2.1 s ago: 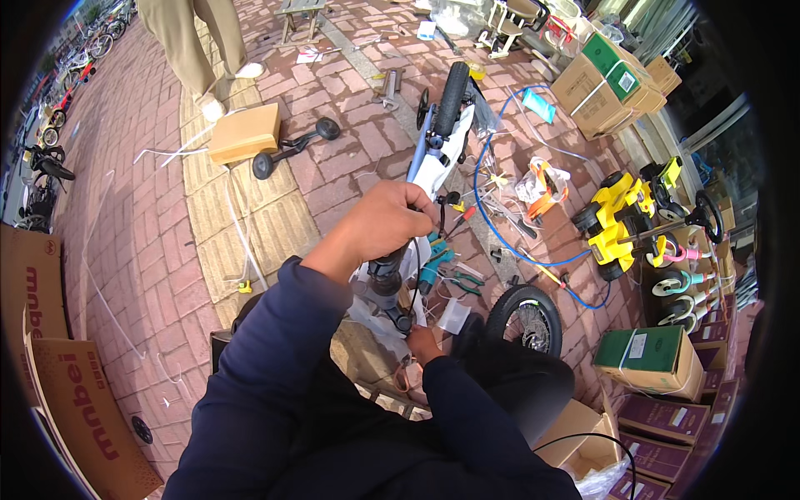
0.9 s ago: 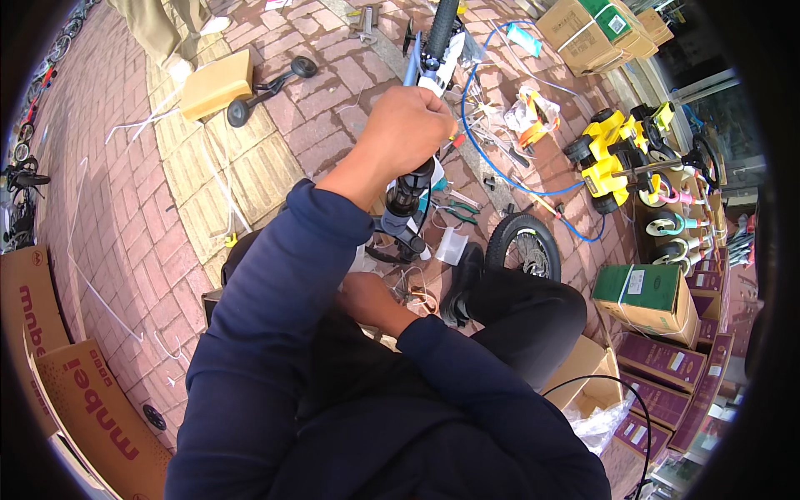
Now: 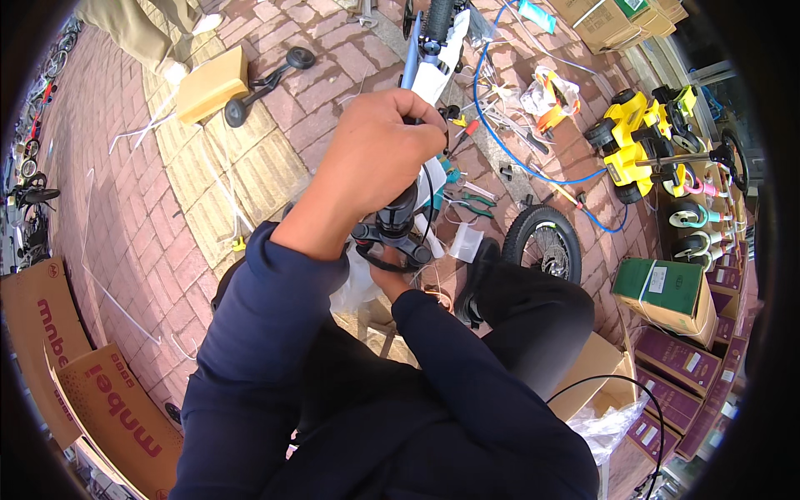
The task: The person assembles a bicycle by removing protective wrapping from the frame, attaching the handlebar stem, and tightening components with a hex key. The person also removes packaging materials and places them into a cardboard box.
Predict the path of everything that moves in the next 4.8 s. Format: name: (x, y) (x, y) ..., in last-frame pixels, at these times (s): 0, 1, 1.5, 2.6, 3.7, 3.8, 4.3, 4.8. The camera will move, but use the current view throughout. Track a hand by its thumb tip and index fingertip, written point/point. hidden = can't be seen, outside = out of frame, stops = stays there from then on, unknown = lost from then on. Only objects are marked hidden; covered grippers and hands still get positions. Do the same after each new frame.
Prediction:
light blue children's bicycle: (422, 112) (421, 84) (424, 76) (440, 136) (453, 109) (450, 109) (452, 112) (460, 111)
crumpled white protective wrap: (354, 285) (363, 281) (364, 283) (602, 225) hidden hidden hidden hidden
left hand: (428, 139)/(432, 133) (431, 150)/(437, 140) (437, 151)/(440, 142) (414, 124)/(420, 119) (472, 155)/(462, 143) (466, 155)/(458, 145) (456, 146)/(448, 142) (460, 158)/(453, 154)
right hand: (367, 246)/(379, 235) (363, 246)/(370, 240) (362, 247)/(365, 242) (630, 235)/(627, 231) (446, 239)/(445, 226) (443, 240)/(441, 228) (462, 232)/(456, 221) (472, 226)/(463, 213)

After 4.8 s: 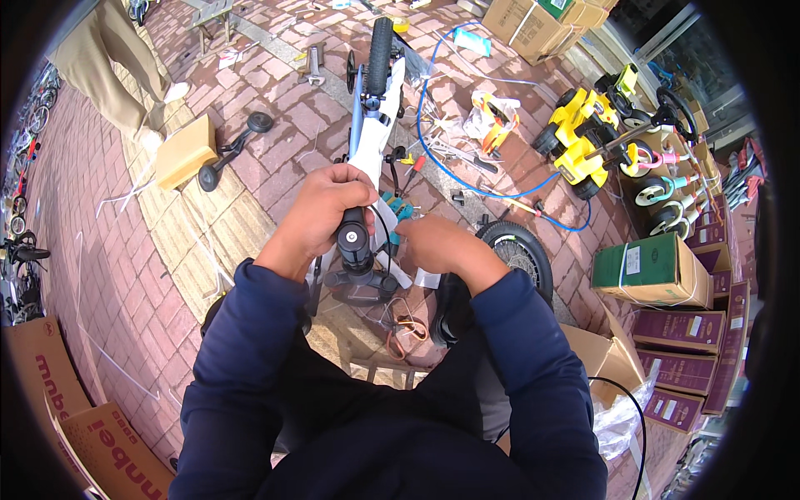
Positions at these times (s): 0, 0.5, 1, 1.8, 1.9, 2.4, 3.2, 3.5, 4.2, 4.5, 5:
light blue children's bicycle: (368, 152) (377, 149) (367, 151) (277, 134) (268, 139) (234, 161) (224, 180) (242, 175) (257, 244) (283, 261) (295, 267)
long white foam wrap: (394, 87) (394, 87) (394, 87) (394, 87) (394, 87) (394, 87) (394, 87) (327, 143) (352, 238) (361, 265) (362, 264)
left hand: (373, 190)/(369, 188) (386, 196)/(385, 193) (403, 260)/(381, 228) (183, 149)/(197, 141) (162, 148)/(176, 146) (118, 189)/(132, 177) (138, 220)/(124, 224) (144, 217)/(123, 228) (119, 254)/(103, 253) (140, 246)/(120, 243) (308, 236)/(284, 202)
right hand: (413, 249)/(405, 239) (419, 233)/(410, 221) (428, 231)/(421, 219) (419, 238)/(413, 224) (416, 240)/(411, 225) (390, 256)/(388, 241) (346, 161)/(348, 140) (346, 135)/(345, 121) (388, 245)/(389, 227) (391, 279)/(403, 269) (409, 268)/(412, 260)

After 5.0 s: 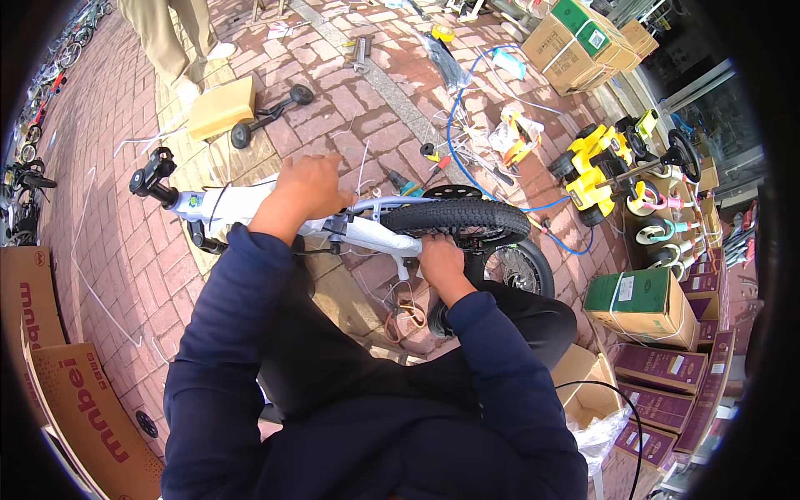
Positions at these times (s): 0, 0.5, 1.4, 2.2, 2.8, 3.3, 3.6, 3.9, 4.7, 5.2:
light blue children's bicycle: (322, 225) (330, 218) (329, 219) (326, 222) (307, 220) (317, 217) (317, 220) (306, 227) (303, 228) (323, 222)
long white foam wrap: (382, 237) (387, 237) (394, 256) (358, 262) (393, 290) (391, 300) (366, 287) (365, 286) (355, 266) (378, 307)
left hand: (346, 193)/(329, 159) (368, 195)/(351, 195) (364, 192)/(349, 195) (361, 190)/(349, 194) (362, 191)/(351, 198) (367, 187)/(357, 195) stops
right hand: (425, 249)/(428, 243) (424, 256)/(431, 253) (430, 268)/(441, 255) (351, 294)/(351, 292) (417, 282)/(428, 274) (418, 293)/(418, 291) (381, 279)/(390, 268) (392, 278)/(403, 269) (346, 264)/(346, 252) (384, 313)/(385, 307)

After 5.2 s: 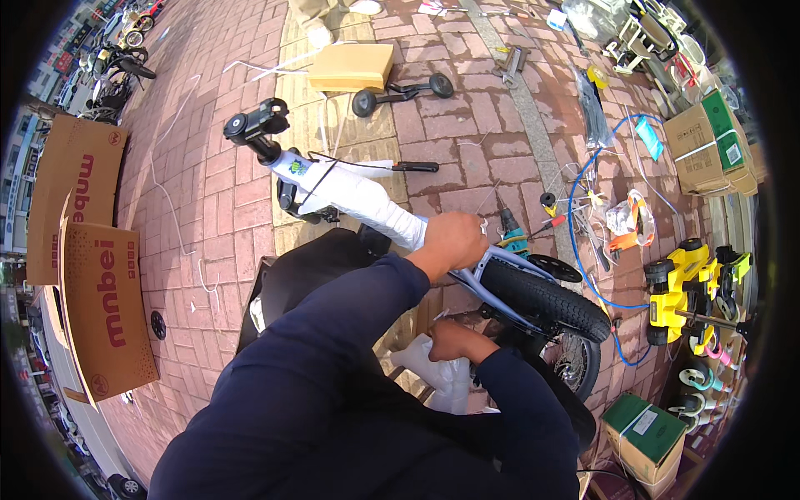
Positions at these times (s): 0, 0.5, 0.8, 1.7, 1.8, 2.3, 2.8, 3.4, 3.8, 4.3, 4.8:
light blue children's bicycle: (419, 235) (421, 223) (418, 232) (418, 232) (418, 232) (418, 232) (418, 232) (428, 232) (429, 223) stops
long white foam wrap: (438, 370) (543, 394) (572, 366) (505, 311) (503, 314) (515, 321) (500, 289) (195, 264) (120, 307) stops
folded cardboard packing piece: (419, 322) (490, 316) (587, 227) (528, 234) (525, 247) (550, 257) (526, 243) (180, 214) (109, 295) (118, 307) (115, 305)
left hand: (482, 236)/(469, 237) (500, 204)/(487, 211) (472, 175)/(493, 199) (538, 267)/(508, 229) (532, 274)/(509, 232) (550, 305)/(548, 265) (518, 248)/(523, 235) (155, 227)/(166, 217) (100, 308)/(107, 297) (114, 314)/(117, 308) (116, 316)/(110, 310)
right hand: (436, 352)/(439, 345) (561, 358)/(568, 340) (616, 313)/(619, 300) (552, 290)/(556, 255) (549, 291)/(553, 257) (534, 288)/(556, 273) (549, 299)/(577, 252) (541, 308)/(550, 283) (587, 301)/(596, 282) (578, 294)/(585, 285) (578, 296)/(585, 286)

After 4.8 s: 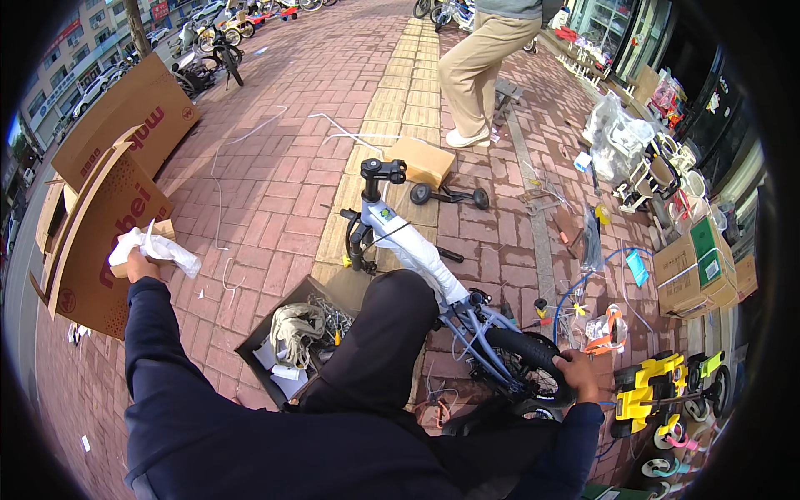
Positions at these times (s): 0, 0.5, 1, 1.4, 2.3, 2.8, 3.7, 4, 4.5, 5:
light blue children's bicycle: (450, 290) (453, 292) (454, 293) (453, 293) (452, 294) (453, 293) (453, 291) (454, 291) (457, 298) (461, 303)
long white foam wrap: (155, 247) (161, 247) (166, 247) (166, 250) (171, 250) (190, 208) (163, 129) (163, 115) (201, 53) (242, 57)
folded cardboard packing piece: (150, 240) (159, 239) (161, 242) (161, 244) (166, 246) (189, 186) (145, 112) (134, 113) (141, 40) (189, 27)
left hand: (145, 249)/(142, 240) (146, 243)/(151, 237) (145, 244)/(153, 238) (146, 246)/(153, 242) (151, 243)/(159, 241) (170, 185)/(172, 186) (128, 109)/(130, 114) (121, 96)/(124, 103) (164, 20)/(144, 24) (219, 22)/(192, 20)

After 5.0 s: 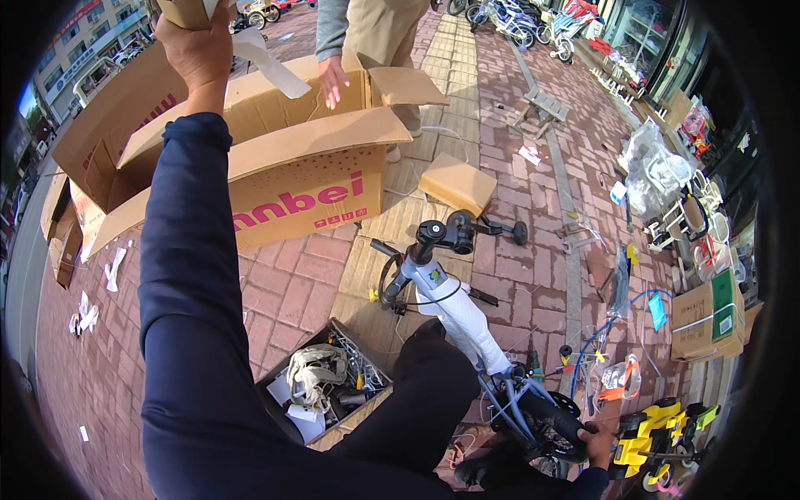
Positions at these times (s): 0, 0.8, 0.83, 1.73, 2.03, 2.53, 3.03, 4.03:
long white foam wrap: (260, 56) (297, 202) (297, 202) (297, 202) hidden hidden hidden hidden
folded cardboard packing piece: (185, 12) hidden hidden (308, 197) hidden hidden hidden hidden
large open mnbei cardboard box: (262, 169) (261, 212) (260, 214) (274, 238) (243, 183) (228, 220) (208, 347) (198, 303)
left hand: (228, 6)/(189, 4) (282, 273)/(273, 226) (284, 289)/(278, 236) (315, 310)/(318, 281) (226, 221)/(218, 209) (120, 244)/(124, 238) (140, 397)/(126, 382) (182, 314)/(160, 299)

